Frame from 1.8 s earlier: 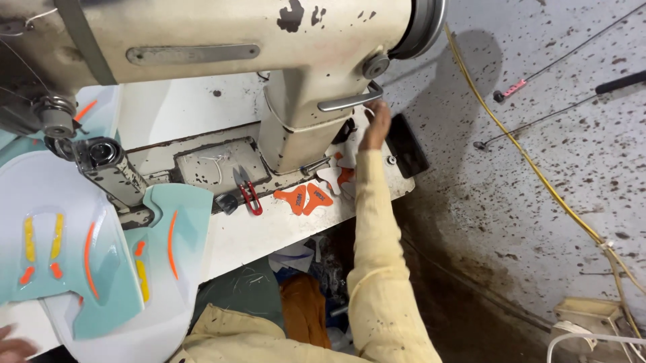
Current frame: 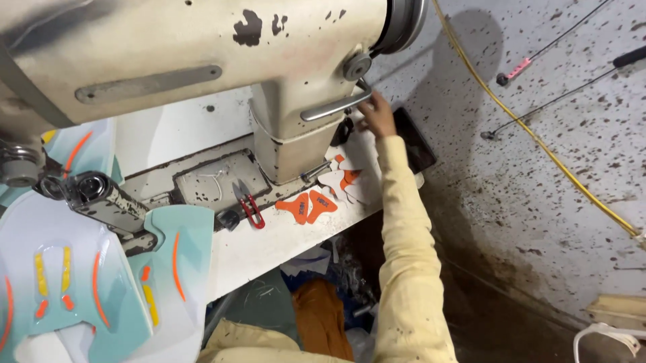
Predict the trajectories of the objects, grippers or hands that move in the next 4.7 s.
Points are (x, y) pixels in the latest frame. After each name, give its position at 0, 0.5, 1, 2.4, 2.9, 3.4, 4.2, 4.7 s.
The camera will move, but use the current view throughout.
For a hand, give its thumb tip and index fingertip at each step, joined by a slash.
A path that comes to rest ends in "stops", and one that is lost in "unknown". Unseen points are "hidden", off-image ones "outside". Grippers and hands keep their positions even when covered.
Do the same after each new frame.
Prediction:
bobbin of white thread: hidden hidden outside hidden hidden outside (178, 358) outside
right hand: (359, 103)/(362, 95) (363, 118)/(356, 114) (364, 111)/(363, 109) (369, 114)/(356, 115) (367, 120)/(359, 117) (359, 116)/(358, 110) (361, 54)/(361, 40) (390, 90)/(395, 76)

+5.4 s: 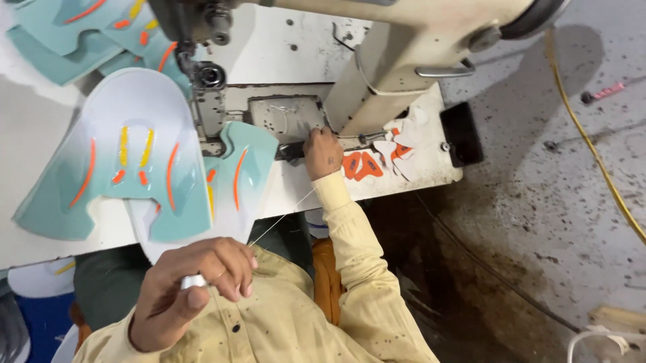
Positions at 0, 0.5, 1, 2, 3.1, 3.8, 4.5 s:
red-handled thread snips: (365, 128) (407, 110) (363, 141) hidden (320, 170) (320, 170) hidden
bobbin of white thread: (194, 282) hidden hidden (189, 93) (184, 79) (193, 91) (193, 91)
left hand: (200, 288)/(230, 299) (266, 307)/(268, 327) (141, 238)/(153, 222) (163, 240)/(173, 223) (193, 278)/(202, 274) (78, 175)/(89, 166) (166, 323)/(172, 316)
right hand: (307, 138)/(314, 135) (407, 105)/(414, 105) (362, 138)/(368, 127) (213, 102)/(202, 82) (195, 74)/(201, 64) (273, 202)/(269, 186) (242, 157)/(229, 173)

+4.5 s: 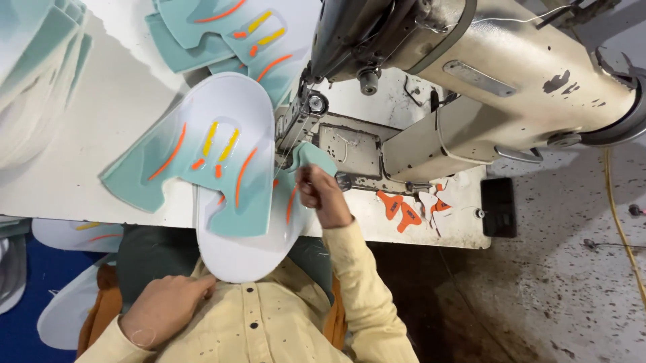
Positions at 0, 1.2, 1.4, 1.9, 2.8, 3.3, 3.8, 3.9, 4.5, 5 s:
red-handled thread snips: hidden (390, 172) (380, 192) stops
teal and white shoe upper: (218, 146) (218, 146) (218, 146) (218, 146) (195, 154) (166, 142) (216, 104) (232, 105) (242, 75) (232, 47)
small metal bobbin cover: (343, 182) (343, 182) (343, 182) (348, 107) (311, 106) stops
left hand: (204, 296)/(209, 291) (162, 279)/(153, 275) (199, 231)/(185, 226) (232, 228)/(205, 207) (231, 229)/(214, 211) (220, 213)/(212, 185) (266, 182)/(253, 135) (268, 178)/(258, 133) (267, 149)/(259, 104) (269, 115)/(256, 66)
right hand: (322, 165)/(305, 176) (390, 177)/(395, 169) (359, 184)/(353, 167) (351, 112)/(354, 98) (355, 86)/(344, 98) (295, 161)/(280, 146) (336, 114)/(334, 106) (337, 106)/(336, 101) (338, 87)/(343, 87) (363, 89)/(369, 78)

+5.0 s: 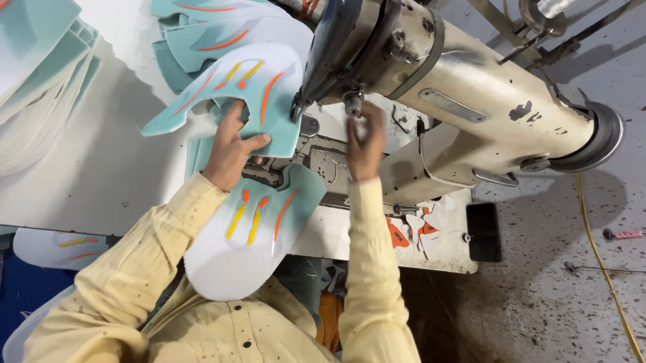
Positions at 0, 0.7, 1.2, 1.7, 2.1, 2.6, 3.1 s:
teal and white shoe upper: (238, 79) (248, 44) (244, 76) (239, 62) stops
teal and white shoe upper: (247, 220) (247, 220) (247, 220) (248, 221) (247, 231) (211, 220) (209, 201)
left hand: (269, 137)/(259, 95) (280, 115)/(263, 72) (262, 123)/(254, 100) (219, 261)/(195, 230) (212, 270)/(213, 238) (190, 277)/(188, 247) (185, 245)/(185, 222)
right hand: (355, 118)/(360, 108) (456, 188)/(489, 171) (437, 210)/(466, 185) (301, 235)/(310, 217) (310, 222)/(315, 210) (290, 154)/(279, 161) (388, 171)/(398, 159)

